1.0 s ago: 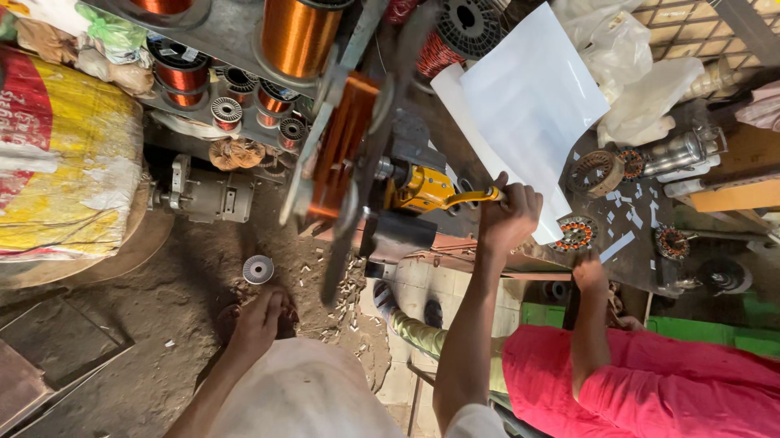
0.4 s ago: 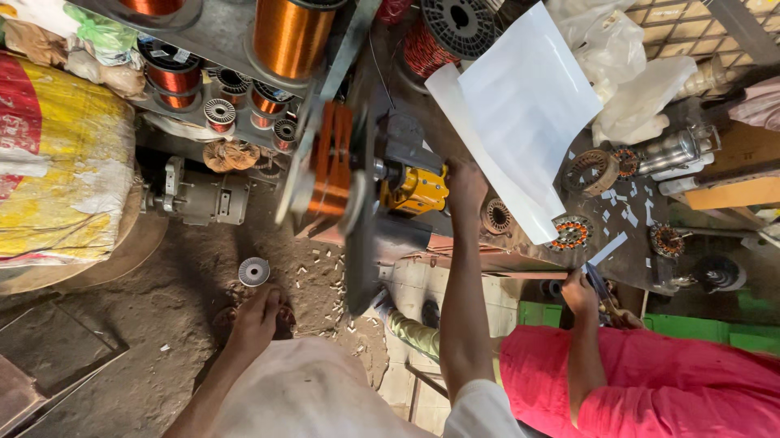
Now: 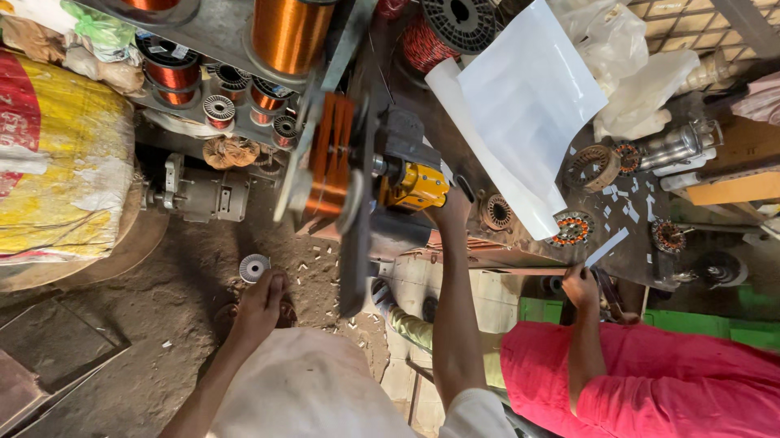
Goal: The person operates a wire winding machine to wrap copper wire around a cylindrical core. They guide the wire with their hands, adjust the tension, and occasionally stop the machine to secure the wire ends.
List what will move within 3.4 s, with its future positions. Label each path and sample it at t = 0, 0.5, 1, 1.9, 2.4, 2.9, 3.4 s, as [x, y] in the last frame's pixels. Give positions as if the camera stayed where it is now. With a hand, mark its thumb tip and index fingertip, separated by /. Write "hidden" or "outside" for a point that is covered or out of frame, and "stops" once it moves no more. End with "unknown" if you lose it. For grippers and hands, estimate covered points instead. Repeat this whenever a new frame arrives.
winding frame with copper wire coil: [334, 156] [350, 136] [343, 149] [347, 144] [283, 164] [284, 182] [293, 184]
left hand: [280, 283]/[283, 280] [287, 269]/[291, 271] [291, 285]/[299, 283] [346, 150]/[342, 152] [297, 188]/[294, 192] [285, 211]/[280, 216] [289, 210]/[288, 218]
right hand: [420, 196]/[433, 194] [424, 212]/[435, 200] [434, 257]/[435, 248] [321, 285]/[314, 270] [452, 172]/[449, 161] [436, 199]/[434, 193] [473, 177]/[473, 172]

